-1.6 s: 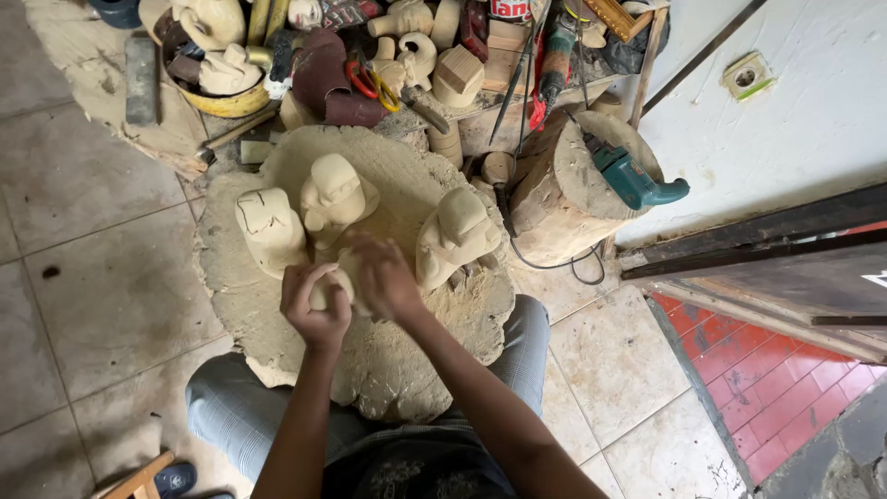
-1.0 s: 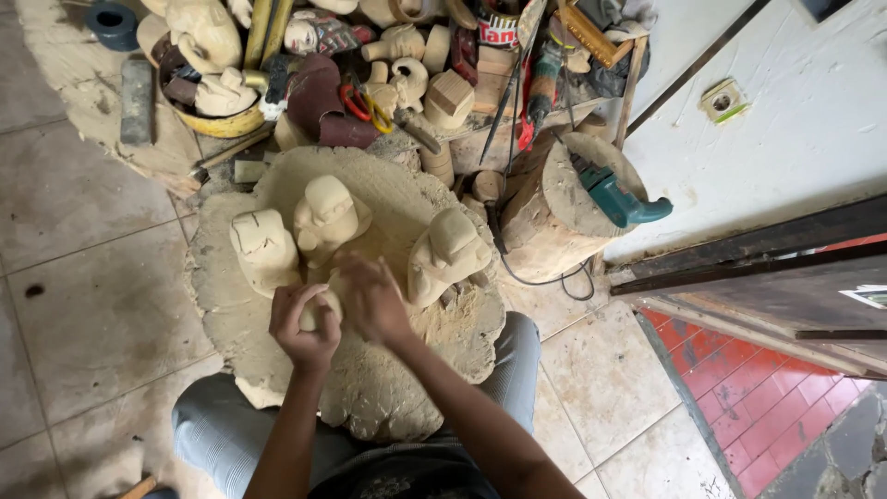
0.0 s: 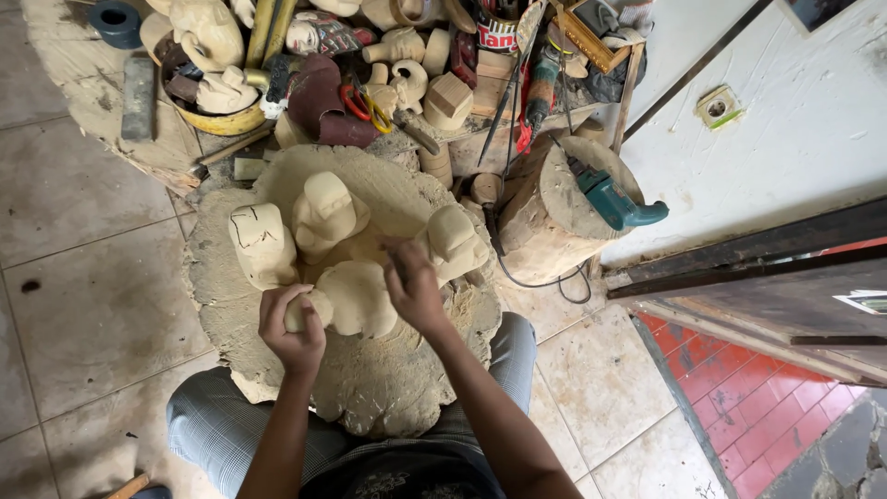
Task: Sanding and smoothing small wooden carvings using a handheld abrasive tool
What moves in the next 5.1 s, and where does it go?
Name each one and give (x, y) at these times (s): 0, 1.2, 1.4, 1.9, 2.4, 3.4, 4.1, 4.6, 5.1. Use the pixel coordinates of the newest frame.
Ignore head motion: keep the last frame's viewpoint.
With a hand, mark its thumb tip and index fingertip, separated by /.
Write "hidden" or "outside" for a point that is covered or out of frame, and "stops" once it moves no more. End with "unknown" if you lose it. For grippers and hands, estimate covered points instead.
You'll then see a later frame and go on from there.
pale wooden seated figurine with wide base: (452, 245) (416, 209) (415, 209) (416, 211) (414, 201) (417, 213) stops
folded dark sandpaper strip: (391, 262) (454, 190) (451, 187) (445, 188) (447, 190) hidden hidden hidden hidden
left hand: (304, 303)/(309, 290) (315, 298)/(318, 288) (315, 297)/(317, 288) (321, 294)/(322, 285) (319, 297)/(322, 286) (320, 298)/(321, 287) (331, 289)/(332, 282) (322, 285)/(331, 285) (322, 282)/(339, 280)
right hand: (385, 264)/(378, 250) (429, 216)/(438, 160) (427, 216)/(435, 162) (424, 215)/(427, 159) (433, 215)/(423, 156) (429, 218)/(435, 162) (364, 271)/(357, 260) (356, 271)/(349, 257) (359, 279)/(351, 259)

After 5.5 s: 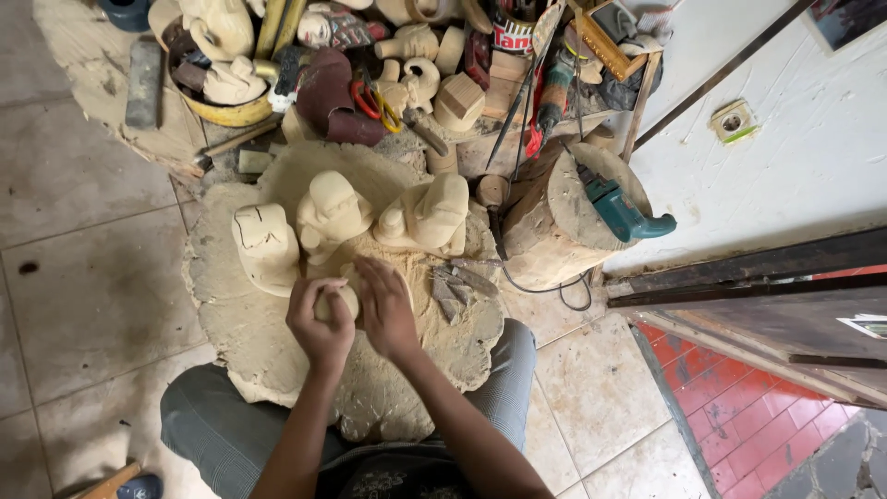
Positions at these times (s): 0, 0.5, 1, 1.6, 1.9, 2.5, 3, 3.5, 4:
right hand: (364, 285)/(353, 264) (373, 278)/(359, 258) (387, 276)/(369, 258) (385, 271)/(368, 253) (383, 271)/(371, 257) (374, 286)/(364, 257) (368, 284)/(358, 258) (376, 280)/(362, 255) (381, 281)/(372, 257)

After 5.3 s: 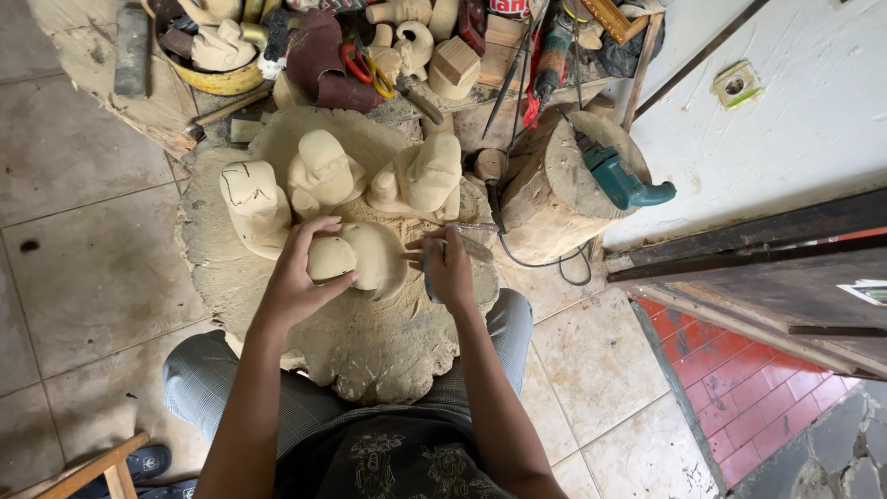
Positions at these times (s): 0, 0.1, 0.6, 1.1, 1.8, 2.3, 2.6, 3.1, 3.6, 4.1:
pale wooden figurine with rounded head: (352, 258) (353, 258) (358, 253) (365, 252) (372, 252) (384, 241) (375, 241) (357, 246) (366, 243) (375, 243)
folded dark sandpaper strip: (434, 270) (436, 271) (439, 280) (432, 285) (415, 268) (417, 259) (411, 240) (399, 236) (405, 230) (396, 232)
left hand: (354, 280)/(336, 220) (353, 280)/(339, 219) (380, 259)/(348, 206) (390, 261)/(371, 210) (379, 234)/(381, 208) (368, 240)/(361, 213) (370, 259)/(351, 222) (357, 250)/(337, 213) (383, 248)/(359, 204) (364, 208)/(376, 192)
right hand: (429, 240)/(423, 237) (434, 239)/(428, 236) (437, 240)/(425, 233) (436, 264)/(420, 226) (409, 251)/(410, 244) (409, 239)/(408, 227) (404, 230)/(400, 217) (394, 226)/(391, 212) (409, 228)/(401, 218) (393, 238)/(394, 221)

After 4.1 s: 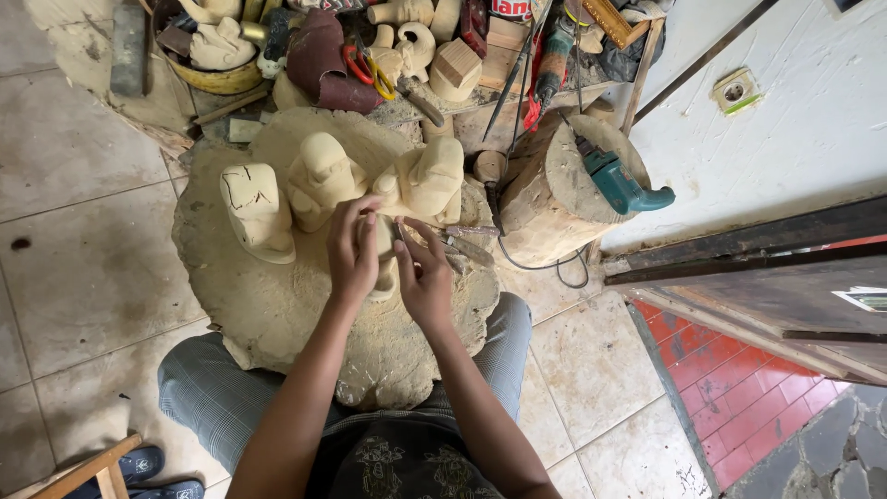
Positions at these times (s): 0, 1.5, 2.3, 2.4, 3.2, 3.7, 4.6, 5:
pale wooden figurine with rounded head: (381, 249) (377, 235) (379, 236) (376, 232) (380, 238) (383, 245) (379, 251) (377, 242)
folded dark sandpaper strip: (402, 238) (392, 238) (393, 237) (389, 228) (394, 247) (398, 268) (382, 208) (393, 236)
left hand: (370, 214)/(382, 198) (355, 221)/(378, 218) stops
right hand: (399, 245)/(399, 227) (393, 254)/(397, 228) (393, 252)/(394, 222) (394, 242)/(391, 215) (398, 268)/(398, 240) (400, 281)/(397, 255) (382, 213)/(374, 205) (395, 252)/(394, 227)

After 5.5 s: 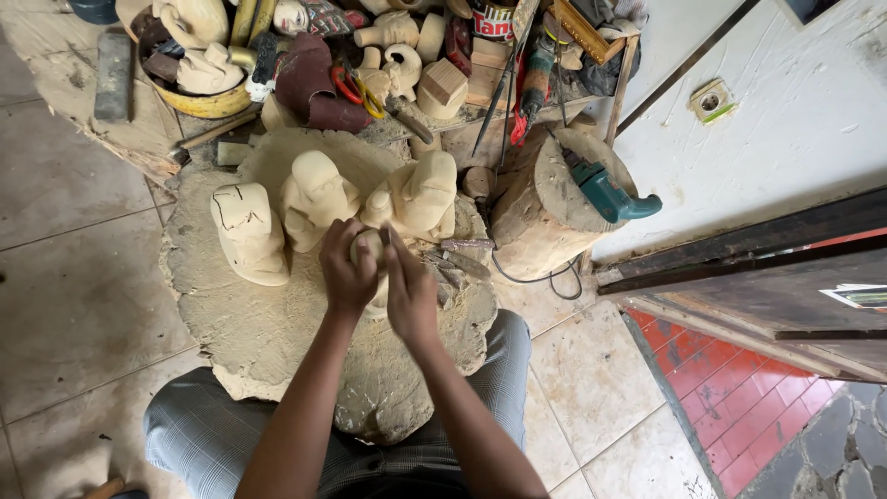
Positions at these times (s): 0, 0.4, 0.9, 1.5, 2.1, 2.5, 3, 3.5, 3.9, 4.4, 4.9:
folded dark sandpaper strip: (385, 238) (365, 218) (377, 223) (371, 221) (376, 220) (364, 216) (442, 248) (450, 263) (450, 274) (449, 280) (438, 281)
left hand: (363, 241)/(371, 238) (369, 240)/(373, 235) (365, 242)/(370, 239) (365, 240)/(371, 239) (359, 240)/(369, 236) (362, 241)/(371, 239) (398, 258)/(387, 246) (397, 198)/(402, 226) (395, 213)/(386, 214) (393, 209)/(385, 214) (389, 217)/(392, 216)
right hand: (386, 250)/(375, 230) (364, 212)/(353, 213) (378, 233)/(370, 217) (373, 227)/(368, 220) (379, 230)/(370, 217) (364, 215)/(358, 219) (447, 228)/(424, 228) (456, 245)/(435, 246) (452, 250)/(433, 252) (453, 259)/(441, 260) (446, 262)/(435, 265)

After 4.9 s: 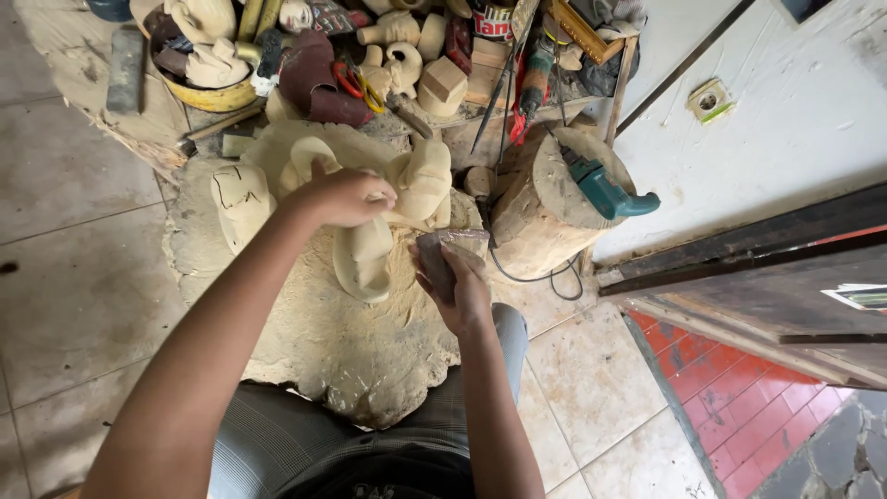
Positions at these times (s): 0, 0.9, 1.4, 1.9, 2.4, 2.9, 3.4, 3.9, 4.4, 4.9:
pale wooden figurine with rounded head: (363, 256) (374, 262) (372, 262) (376, 267) (379, 265) (369, 259) (364, 251) (365, 253) (370, 256) (374, 257)
folded dark sandpaper strip: (435, 266) (415, 265) (403, 259) (399, 259) (396, 245) (421, 253) (420, 251) (405, 249) (393, 267) (402, 260)
left hand: (388, 203)/(392, 203) (396, 203)/(397, 238) (390, 205)/(395, 239) (384, 202)/(391, 231) (374, 225)/(384, 235) (380, 284)/(376, 226) (377, 264)/(355, 218) (381, 258)/(355, 223) (385, 253)/(362, 232) (382, 248)/(373, 227)
right hand: (443, 247)/(433, 251) (424, 253)/(412, 244) (407, 258)/(391, 249) (405, 259)/(390, 274) (397, 253)/(396, 236) (423, 258)/(416, 242) (420, 259)/(419, 249) (404, 265)/(402, 242) (396, 268)/(383, 240) (402, 261)/(391, 241)

